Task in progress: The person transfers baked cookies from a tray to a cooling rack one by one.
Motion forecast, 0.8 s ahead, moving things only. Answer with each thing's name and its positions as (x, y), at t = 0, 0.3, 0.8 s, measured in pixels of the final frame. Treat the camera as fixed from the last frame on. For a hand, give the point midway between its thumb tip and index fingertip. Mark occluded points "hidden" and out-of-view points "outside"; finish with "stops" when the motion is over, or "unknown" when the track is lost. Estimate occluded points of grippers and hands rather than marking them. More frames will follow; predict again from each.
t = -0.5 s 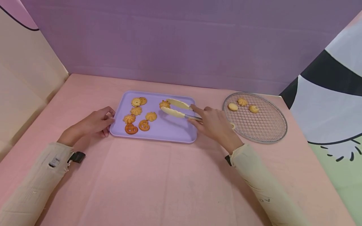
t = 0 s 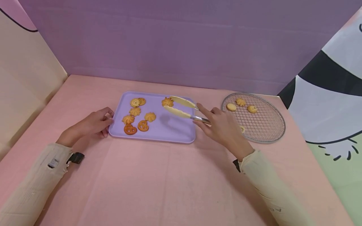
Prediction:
metal tongs with yellow tips: (192, 112) (201, 112) (224, 112)
golden flower-shaped cookie: (167, 102) (176, 103) (199, 100)
right hand: (202, 114) (212, 116) (233, 116)

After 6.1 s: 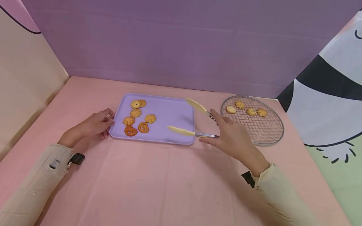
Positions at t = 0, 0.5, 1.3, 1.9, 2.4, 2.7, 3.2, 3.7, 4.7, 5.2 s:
metal tongs with yellow tips: (200, 123) (189, 122) (175, 121) (168, 124) (174, 124) (177, 124) (186, 127) (197, 129) (225, 133) (243, 130)
yellow ridged round cookie: (150, 119) (150, 119) (150, 119) (150, 119) (155, 120) (158, 120) (164, 121) (175, 123) (203, 122) (221, 116)
right hand: (211, 125) (200, 123) (186, 123) (178, 125) (184, 127) (188, 127) (196, 129) (208, 133) (236, 138) (251, 136)

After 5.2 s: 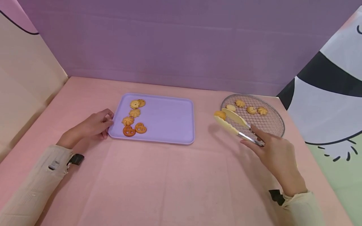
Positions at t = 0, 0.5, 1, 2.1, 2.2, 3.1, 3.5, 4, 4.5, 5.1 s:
metal tongs with yellow tips: (243, 129) (254, 129) (256, 132) (255, 132) (255, 132) (234, 130) (218, 130) (193, 127) (178, 126) (165, 128)
yellow ridged round cookie: (220, 116) (234, 116) (237, 120) (237, 123) stops
right hand: (251, 135) (262, 133) (264, 136) (263, 136) (262, 136) (243, 135) (228, 135) (204, 131) (190, 129) (178, 130)

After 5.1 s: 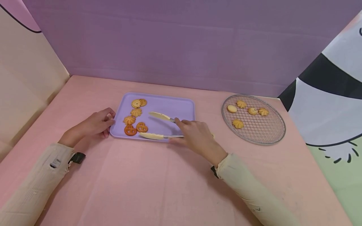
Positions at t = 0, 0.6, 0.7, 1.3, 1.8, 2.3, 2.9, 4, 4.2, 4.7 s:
metal tongs with yellow tips: (167, 128) (161, 131) (161, 131) (164, 130) (176, 133) (193, 130) (222, 130) (247, 133) (253, 134) (266, 134)
orange-brown pretzel-shaped cookie: (142, 127) (141, 129) (142, 128) (144, 127) (154, 128) (170, 123) (198, 120) (225, 119) (230, 118) (245, 120)
right hand: (179, 130) (174, 133) (174, 134) (176, 132) (189, 135) (205, 135) (232, 135) (256, 139) (261, 139) (274, 140)

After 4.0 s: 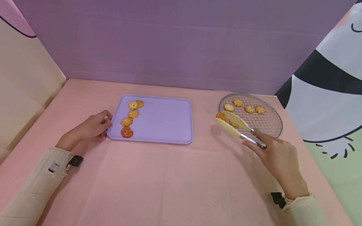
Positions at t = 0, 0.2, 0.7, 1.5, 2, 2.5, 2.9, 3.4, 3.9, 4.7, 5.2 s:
metal tongs with yellow tips: (243, 131) (249, 132) (262, 131) (268, 135) (269, 135) (264, 133) (253, 130) (237, 129) (211, 127) (169, 127) (151, 128)
orange-brown pretzel-shaped cookie: (221, 117) (226, 117) (241, 118) (248, 123) stops
right hand: (252, 136) (257, 136) (270, 137) (276, 140) (277, 139) (272, 138) (261, 136) (246, 134) (220, 131) (182, 128) (164, 130)

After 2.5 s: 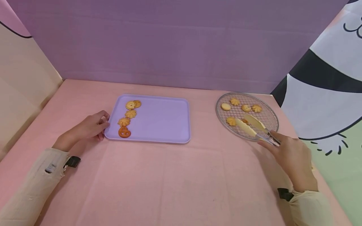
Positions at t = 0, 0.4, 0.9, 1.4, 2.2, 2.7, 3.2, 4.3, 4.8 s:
metal tongs with yellow tips: (260, 132) (250, 129) (234, 128) (208, 125) (167, 126) (149, 128) (149, 129) (154, 131) (169, 129)
dark brown pretzel-shaped cookie: (124, 132) (124, 132) (124, 132) (124, 132) (124, 132) (125, 130) (128, 129) (133, 127) (146, 121)
right hand: (269, 137) (258, 134) (243, 132) (217, 129) (180, 128) (161, 129) (162, 133) (167, 135) (181, 131)

